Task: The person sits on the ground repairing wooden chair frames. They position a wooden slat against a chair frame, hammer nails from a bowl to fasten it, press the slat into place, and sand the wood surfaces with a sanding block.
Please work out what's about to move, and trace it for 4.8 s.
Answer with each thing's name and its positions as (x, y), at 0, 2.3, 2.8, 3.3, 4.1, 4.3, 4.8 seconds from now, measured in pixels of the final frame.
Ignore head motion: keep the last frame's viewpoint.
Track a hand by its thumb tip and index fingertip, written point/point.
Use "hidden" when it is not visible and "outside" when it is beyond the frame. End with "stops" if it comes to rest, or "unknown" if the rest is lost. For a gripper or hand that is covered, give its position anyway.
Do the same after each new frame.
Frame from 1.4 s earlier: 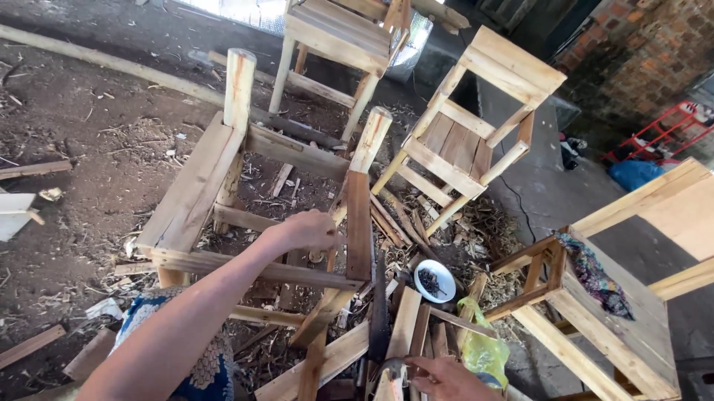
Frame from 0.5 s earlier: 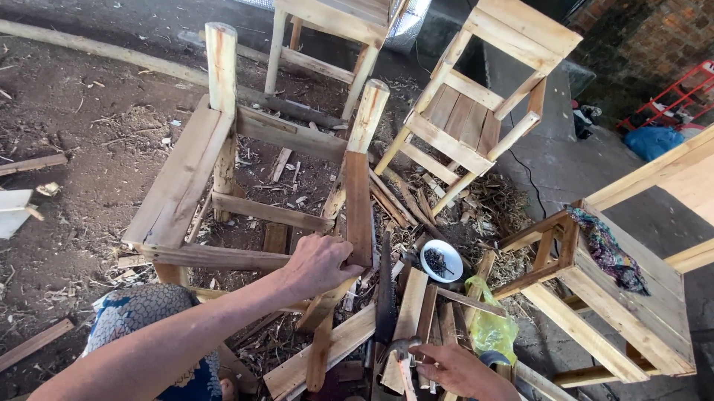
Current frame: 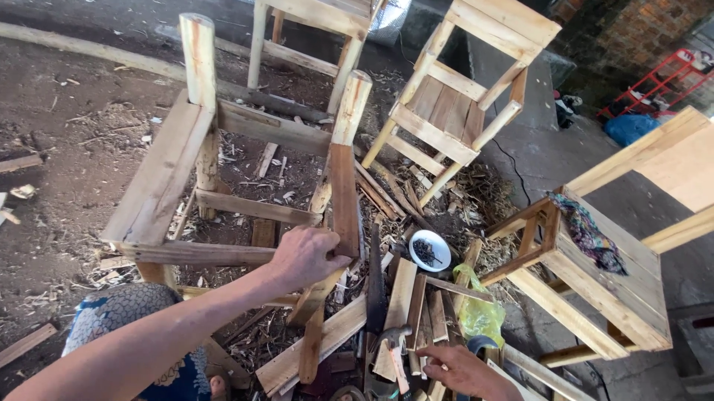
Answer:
white bowl of nails: (430, 250) hidden (436, 225) (433, 257) (410, 272) (407, 272) (404, 269)
left hand: (346, 259)/(335, 257) (310, 295)/(310, 279) (336, 288)/(308, 271) (391, 224)/(384, 194) (386, 244)/(389, 229) (383, 247)/(383, 229) (381, 251)/(378, 226)

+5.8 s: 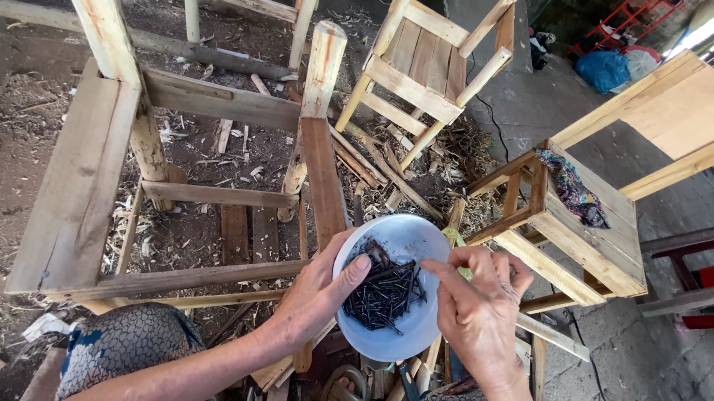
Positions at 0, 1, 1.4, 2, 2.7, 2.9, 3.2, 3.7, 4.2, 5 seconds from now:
white bowl of nails: (393, 286) (396, 292) (395, 294) (393, 295) (394, 299) (394, 300) (392, 303) (393, 303) (393, 304) (404, 301)
left hand: (364, 264)/(365, 231) (363, 264)/(369, 236) (366, 266)/(369, 241) (364, 265)/(368, 238) (364, 268)/(368, 243) (364, 268)/(369, 244) (363, 269)/(370, 246) (366, 270)/(370, 245) (366, 271)/(371, 248) (382, 271)/(382, 243)
right hand: (446, 275)/(421, 267) (400, 293)/(370, 290) (425, 284)/(401, 258) (418, 282)/(403, 266) (414, 295)/(386, 291) (421, 281)/(395, 266) (415, 278)/(394, 255) (400, 281)/(392, 273) (400, 282)/(397, 278) (396, 303)/(400, 276)

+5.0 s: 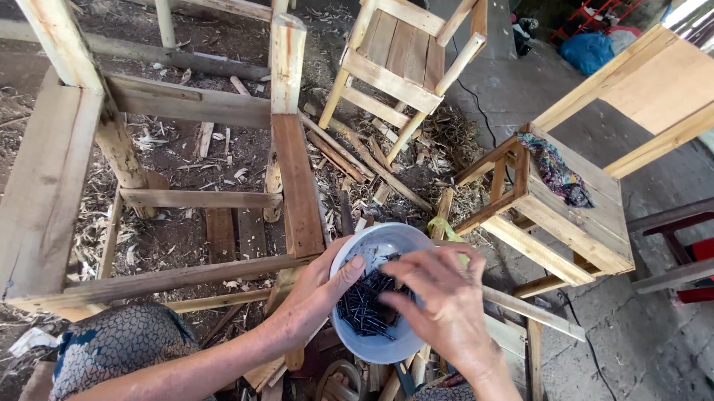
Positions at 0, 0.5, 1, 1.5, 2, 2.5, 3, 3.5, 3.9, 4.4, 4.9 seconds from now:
right hand: (378, 296)/(380, 269) (406, 262)/(394, 266) (394, 273)/(373, 261) (397, 280)/(364, 264) (400, 279)/(371, 268) (386, 279)/(377, 261) (393, 257)/(391, 253) (400, 271)/(377, 266) (397, 270)/(370, 266) (371, 274)/(375, 277) (393, 280)/(395, 280)

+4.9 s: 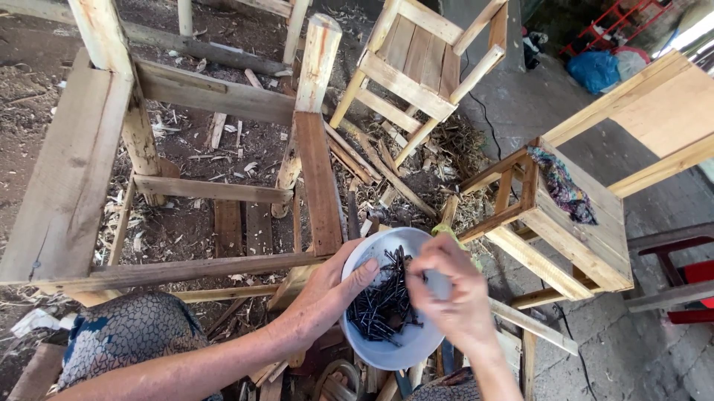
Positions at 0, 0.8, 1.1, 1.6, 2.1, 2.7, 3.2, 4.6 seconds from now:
white bowl of nails: (395, 299) (405, 331) (376, 273) (331, 249) (330, 252) stops
small dark nail: (411, 271) hidden hidden hidden hidden hidden (374, 230) (362, 233)
left hand: (373, 265)/(375, 243) (376, 311)/(364, 296) (357, 278)/(338, 262) (323, 267)/(318, 262) (328, 284)/(328, 287) (352, 212)/(361, 210) (328, 218)/(309, 165) (332, 216)/(313, 165)
right hand: (409, 279)/(413, 280) (498, 263)/(494, 261) (498, 269)/(494, 270) (489, 282)/(481, 274) (465, 276)/(458, 262) (459, 241)/(456, 224) (378, 234)/(376, 223) (367, 234)/(369, 230)

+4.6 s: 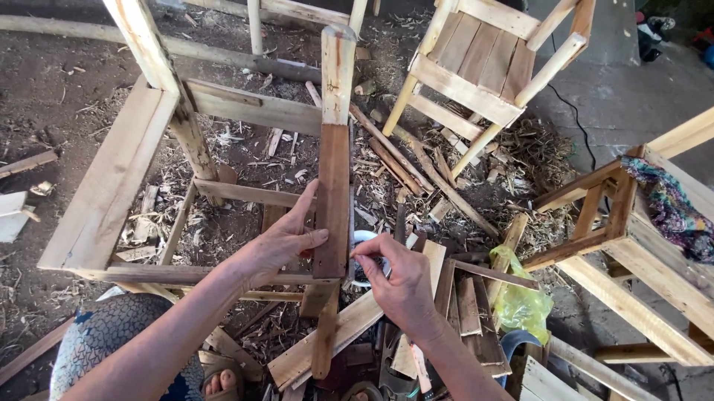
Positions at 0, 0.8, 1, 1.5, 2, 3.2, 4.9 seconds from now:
small dark nail: (350, 258) (332, 260) (330, 259) (331, 262) (328, 263) (335, 255) (349, 257)
left hand: (326, 237)/(317, 180) (327, 233)/(308, 176) (328, 232)/(311, 179) (334, 238)/(314, 183) (337, 239)/(315, 185) (345, 263)/(344, 255) (350, 258)/(348, 249)
right hand: (358, 259)/(358, 256) (334, 258)/(332, 258) (334, 258)/(331, 260) (336, 261)/(331, 263) (333, 264)/(328, 264) (345, 265)/(328, 261) unknown

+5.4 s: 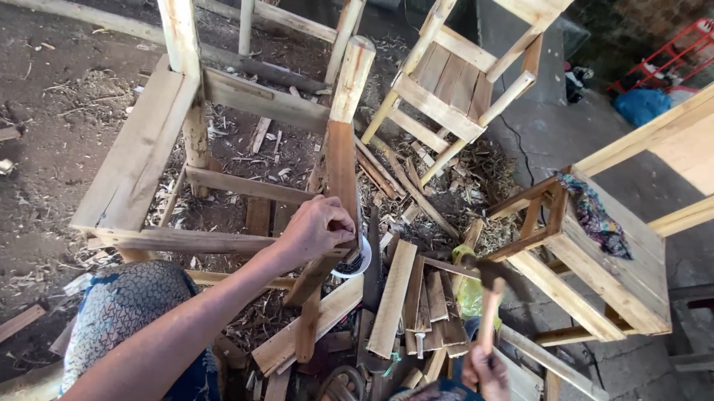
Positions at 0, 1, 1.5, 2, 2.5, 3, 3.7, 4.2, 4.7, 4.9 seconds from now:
claw hammer with wooden handle: (489, 310) (436, 244) (413, 253) (429, 243) (415, 258) (427, 257) (437, 244) (433, 256) (452, 246) (413, 264)
left hand: (349, 238)/(350, 235) (345, 241)/(347, 242) (344, 240)/(346, 240) (344, 241)/(347, 241) (343, 241)/(347, 241) (344, 238)/(347, 240) (347, 242)/(348, 243) (342, 221)/(343, 212) (345, 223)/(342, 204) (345, 223)/(340, 205)
right hand: (484, 345)/(476, 351) (452, 294)/(449, 283) (443, 295)/(440, 277) (444, 294)/(444, 281) (445, 300)/(447, 282) (442, 305)/(445, 279) (452, 295)/(454, 281) (453, 306)/(456, 282) (460, 300)/(462, 278) (437, 305)/(434, 282)

